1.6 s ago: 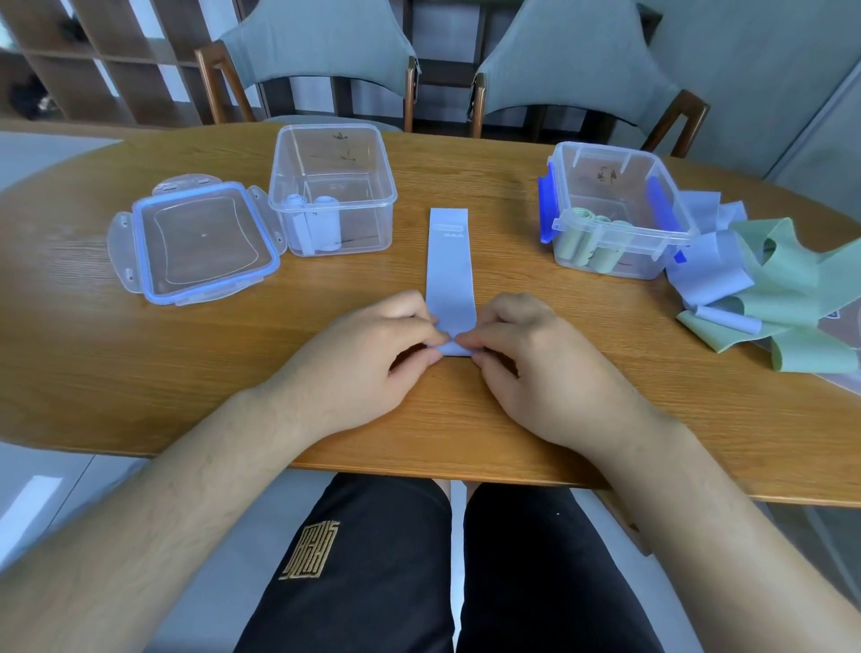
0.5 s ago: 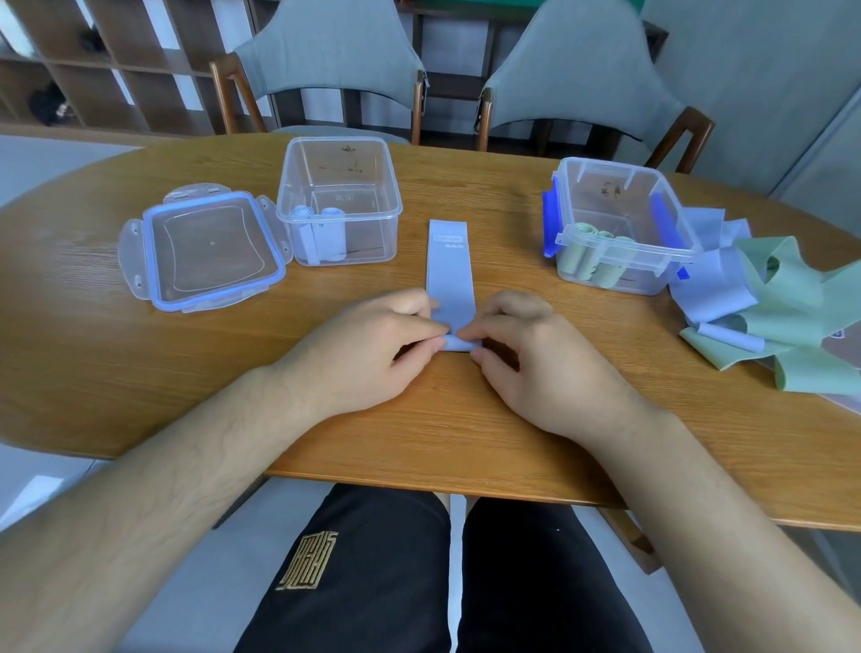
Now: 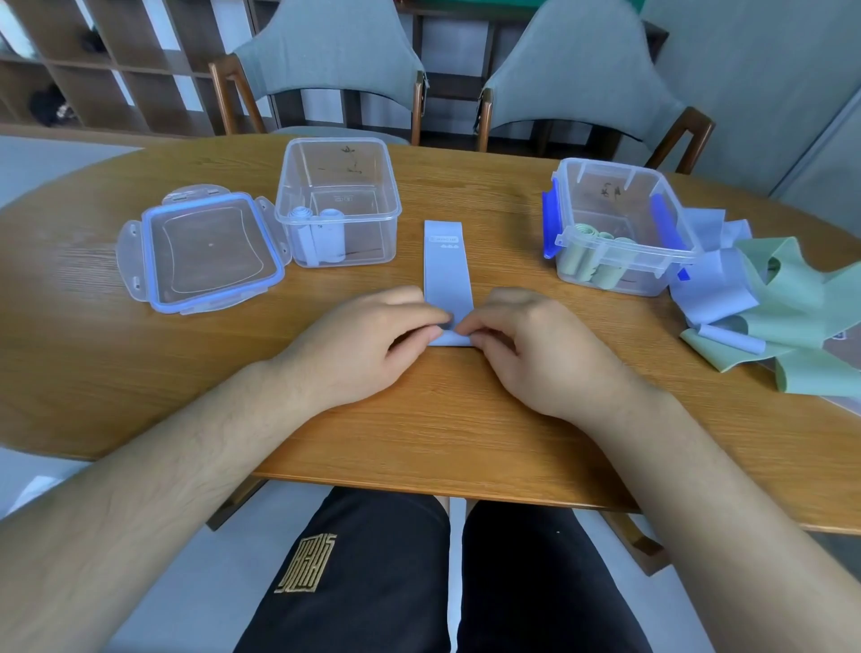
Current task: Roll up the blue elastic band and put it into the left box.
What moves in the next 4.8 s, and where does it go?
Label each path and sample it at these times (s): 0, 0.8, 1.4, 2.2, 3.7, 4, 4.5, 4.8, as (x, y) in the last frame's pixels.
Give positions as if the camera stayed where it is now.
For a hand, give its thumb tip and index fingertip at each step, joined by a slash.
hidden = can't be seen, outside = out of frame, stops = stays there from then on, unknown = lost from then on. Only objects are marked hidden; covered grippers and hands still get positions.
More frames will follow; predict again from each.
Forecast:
blue elastic band: (447, 285) (456, 305) (456, 297) (456, 286) (457, 336) (460, 329) (460, 300) (471, 240)
left hand: (439, 324)/(450, 322) (439, 350)/(446, 347) (445, 334)/(451, 333) (452, 323)/(448, 315) (453, 354)/(447, 351) (456, 343)/(459, 331) (462, 307)/(458, 292) (458, 235)/(462, 198)
right hand: (482, 333)/(460, 332) (473, 357)/(452, 341) (474, 339)/(465, 334) (477, 310)/(467, 307) (472, 356)/(467, 350) (475, 323)/(472, 325) (478, 267)/(469, 271) (473, 241)/(467, 236)

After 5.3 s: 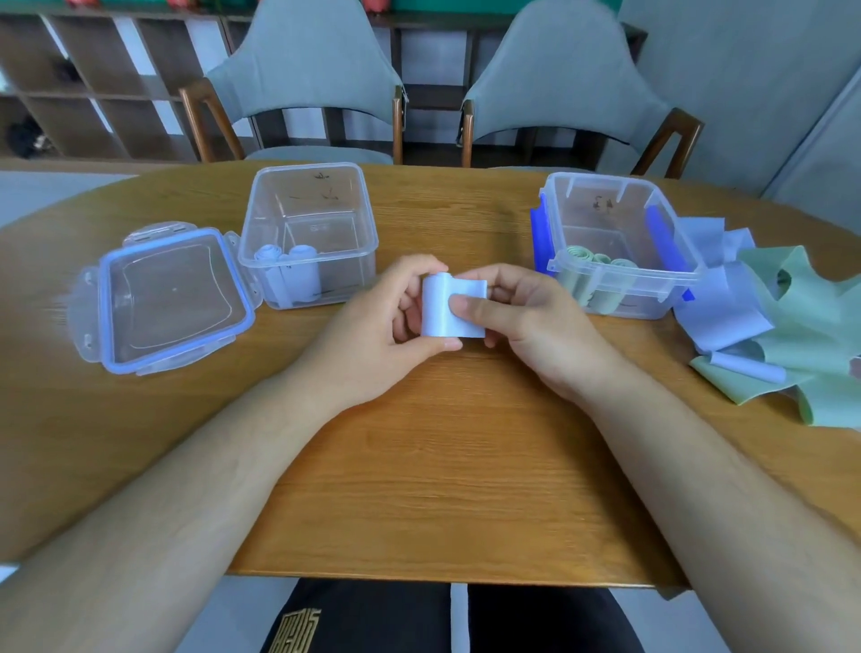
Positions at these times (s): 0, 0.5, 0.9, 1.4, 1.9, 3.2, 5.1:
blue elastic band: (451, 306) (454, 292) (452, 294) (446, 284) (431, 272) (324, 234) (338, 275)
left hand: (460, 345)/(451, 276) (461, 333)/(450, 256) (446, 304)/(439, 274) (430, 284)/(445, 271) (422, 280)/(424, 278) (312, 275)/(296, 231) (313, 273)/(309, 244)
right hand: (454, 300)/(449, 290) (462, 291)/(458, 269) (451, 295)/(445, 255) (448, 292)/(448, 269) (444, 272)/(440, 271) (327, 216)/(335, 223) (316, 238)/(327, 242)

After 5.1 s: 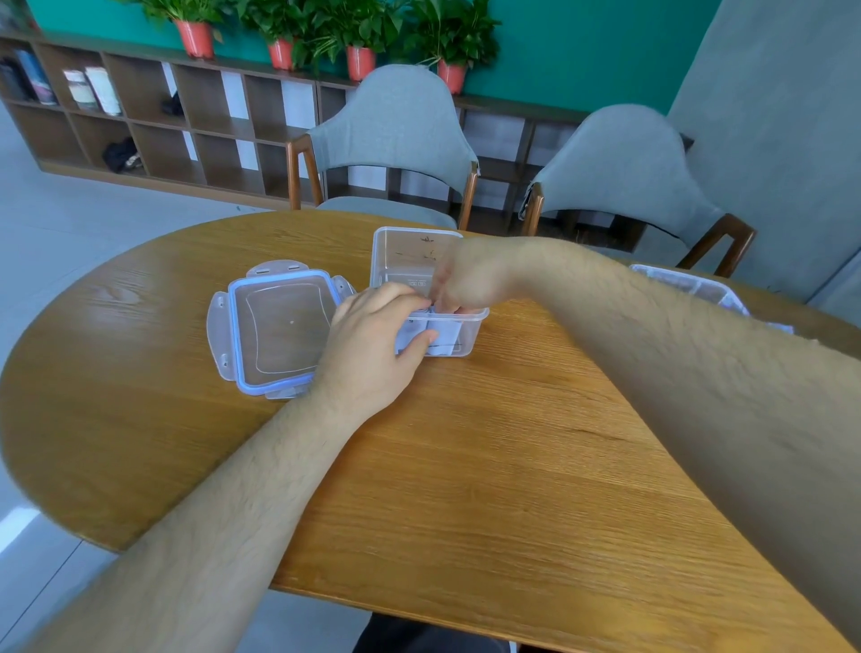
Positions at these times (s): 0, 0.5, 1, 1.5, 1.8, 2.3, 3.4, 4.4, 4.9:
blue elastic band: (815, 405) (815, 405) (815, 405) (815, 405) outside outside (601, 268) (614, 304) (688, 306)
left hand: (429, 329)/(428, 302) (433, 308)/(446, 296) (786, 408)/(781, 403) (857, 415)/(859, 412) outside outside (628, 155)/(669, 114) (709, 118)/(685, 117) outside/(778, 4)
right hand: (438, 299)/(440, 302) (452, 286)/(463, 315) (818, 401)/(809, 444) outside outside outside (667, 142)/(648, 174) (725, 136)/(683, 119) outside/(823, 49)

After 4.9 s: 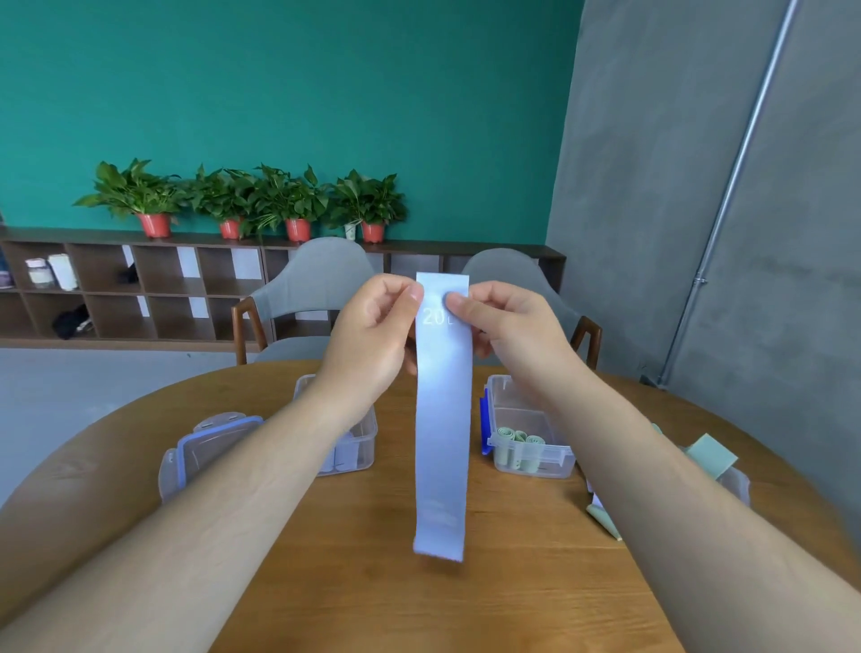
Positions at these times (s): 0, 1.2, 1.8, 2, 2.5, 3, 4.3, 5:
blue elastic band: (443, 420) (443, 524) (440, 542) (437, 542) (437, 538) (433, 540) (425, 503) (424, 500)
left hand: (413, 285)/(424, 296) (418, 436)/(423, 420) (419, 453)/(411, 428) (418, 452)/(412, 429) (418, 458)/(418, 470) (417, 463)/(419, 463) (417, 463)/(415, 448) (418, 514)/(416, 488)
right hand: (453, 291)/(449, 308) (437, 427)/(440, 423) (436, 455)/(437, 431) (438, 453)/(437, 430) (439, 460)/(441, 476) (442, 464)/(438, 462) (437, 466)/(431, 445) (438, 516)/(424, 498)

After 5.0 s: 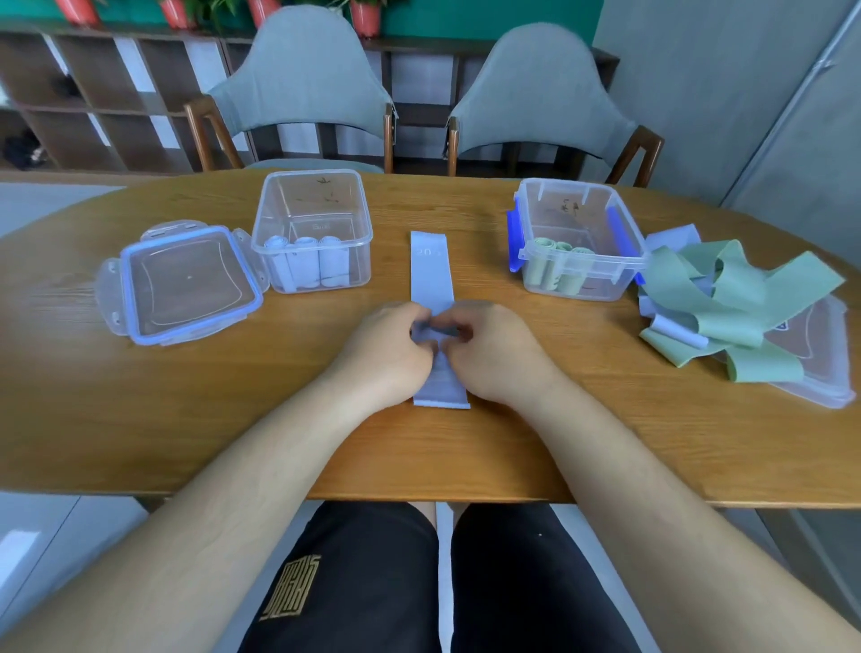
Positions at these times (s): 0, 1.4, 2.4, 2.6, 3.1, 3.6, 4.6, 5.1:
blue elastic band: (436, 319) (429, 335) (428, 327) (429, 328) (428, 326) (427, 323) (429, 317) (428, 313)
left hand: (429, 336)/(425, 308) (418, 407)/(424, 393) (424, 399)/(422, 408) (421, 398)/(417, 410) (417, 403)/(422, 406) (416, 396)/(416, 398) (412, 383)/(415, 382) (409, 376)/(422, 377)
right hand: (453, 339)/(435, 320) (454, 418)/(444, 416) (449, 398)/(451, 402) (452, 402)/(449, 413) (460, 407)/(445, 407) (459, 396)/(443, 397) (467, 385)/(448, 380) (457, 381)/(444, 380)

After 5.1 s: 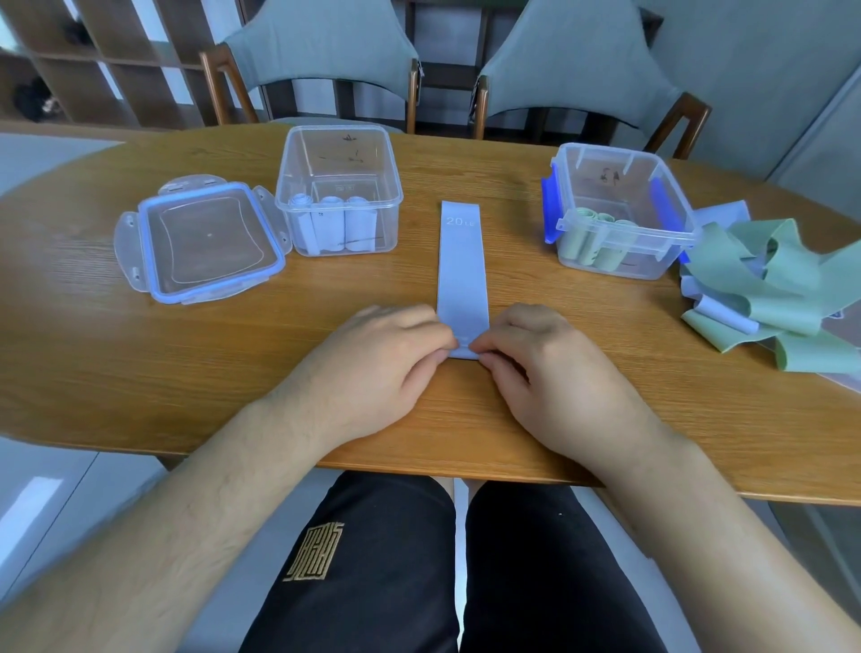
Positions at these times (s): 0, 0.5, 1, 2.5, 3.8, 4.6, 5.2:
left hand: (441, 345)/(452, 347) (446, 335)/(462, 334) (446, 332)/(453, 336) (455, 314)/(458, 322) (455, 335)/(455, 337) (455, 329)/(459, 319) (451, 294)/(454, 308)
right hand: (490, 353)/(476, 351) (495, 340)/(474, 339) (486, 339)/(471, 335) (491, 312)/(472, 314) (486, 342)/(476, 336) (482, 336)/(469, 324) (483, 320)/(468, 316)

